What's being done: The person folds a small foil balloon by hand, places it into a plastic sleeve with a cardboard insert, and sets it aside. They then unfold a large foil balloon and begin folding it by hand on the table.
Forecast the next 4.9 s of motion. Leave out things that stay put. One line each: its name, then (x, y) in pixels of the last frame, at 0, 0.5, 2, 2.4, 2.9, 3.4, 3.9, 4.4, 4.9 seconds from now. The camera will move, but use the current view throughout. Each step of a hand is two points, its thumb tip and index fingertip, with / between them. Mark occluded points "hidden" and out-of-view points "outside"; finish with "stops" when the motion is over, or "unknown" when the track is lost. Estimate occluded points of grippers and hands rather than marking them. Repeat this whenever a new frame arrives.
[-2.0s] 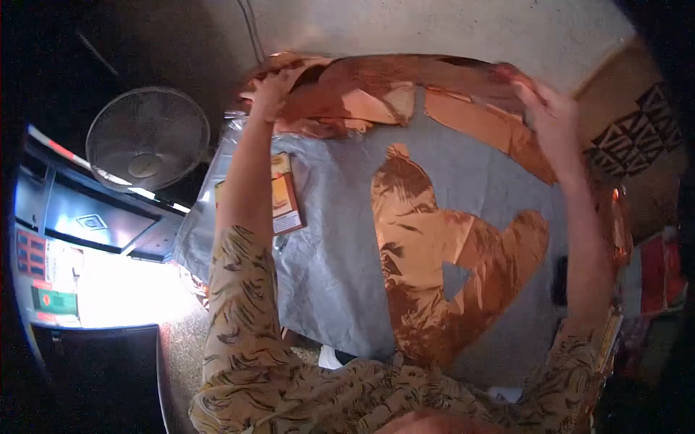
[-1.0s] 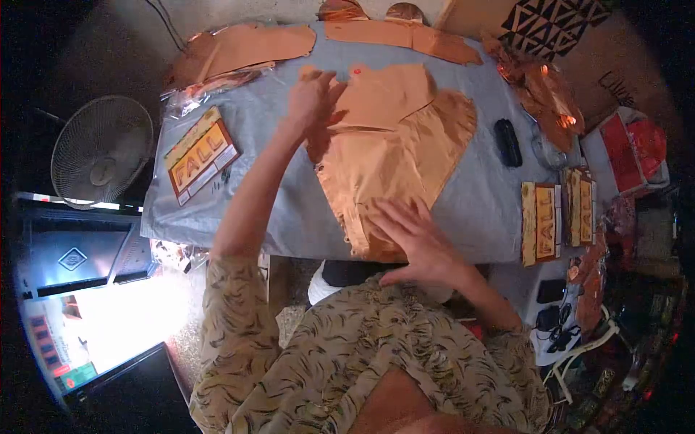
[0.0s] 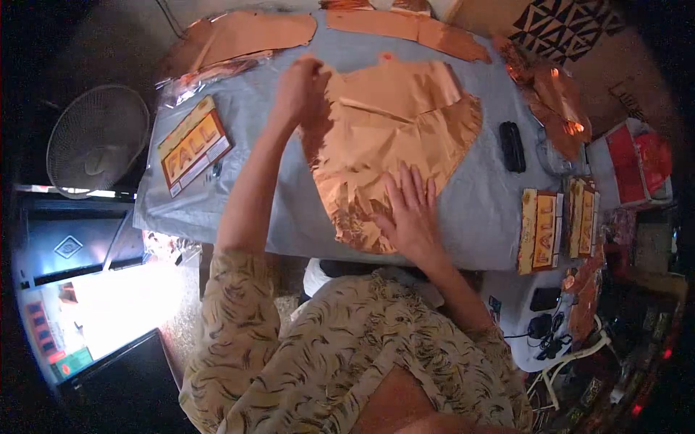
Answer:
copper foil letter balloon: (389, 146) (400, 151) (395, 143) (401, 139) (404, 140) stops
left hand: (332, 76)/(320, 69) (357, 124)/(337, 120) (331, 192)/(320, 186) (353, 82)/(339, 82) (377, 78)/(370, 72) (338, 109)/(339, 88) (362, 138)/(367, 106) (333, 112)/(340, 92) (314, 133)/(313, 112)
right hand: (378, 215)/(390, 172) (378, 209)/(394, 171) (368, 204)/(383, 167) (370, 203)/(382, 167) (369, 202)/(385, 165) (368, 204)/(383, 166) (370, 202)/(384, 165) (372, 202)/(384, 165) (377, 202)/(388, 166)

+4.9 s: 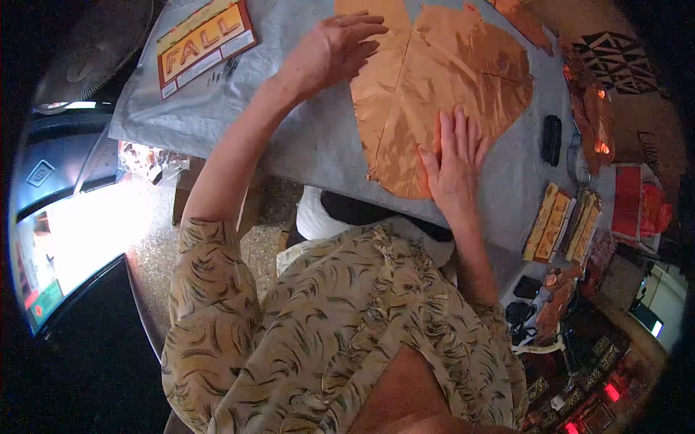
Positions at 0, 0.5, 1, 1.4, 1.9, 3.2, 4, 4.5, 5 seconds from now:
copper foil letter balloon: (516, 15) (516, 15) (516, 15) (516, 15) (516, 15) outside outside (510, 6) (525, 77)
left hand: (375, 49)/(379, 27) (387, 61)/(395, 49) (496, 31)/(502, 29) (511, 29)/(513, 27) (530, 23)/(530, 17) (516, 17)/(513, 15) (518, 6)/outside outside (425, 1)/(420, 0)
right hand: (424, 147)/(447, 112) (422, 149)/(448, 114) (448, 152)/(476, 113) (410, 153)/(421, 105) (407, 149)/(419, 105) (534, 22)/(534, 19) (574, 2)/outside (607, 105)/(611, 97) (477, 155)/(481, 155)

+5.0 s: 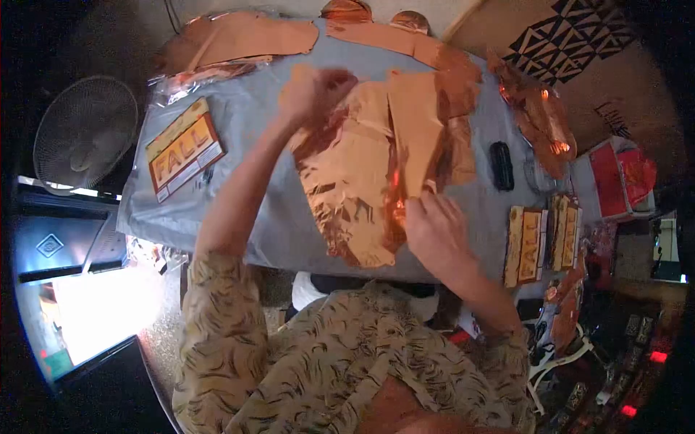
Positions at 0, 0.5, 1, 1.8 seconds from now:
copper foil letter balloon: (421, 136) (383, 174) (377, 176) (374, 177)
left hand: (346, 85)/(343, 84) (343, 152)/(344, 142) (343, 152)/(342, 140) (344, 156)/(339, 139)
right hand: (411, 214)/(415, 213) (389, 193)/(391, 164) (374, 207)/(376, 174) (364, 214)/(365, 181)

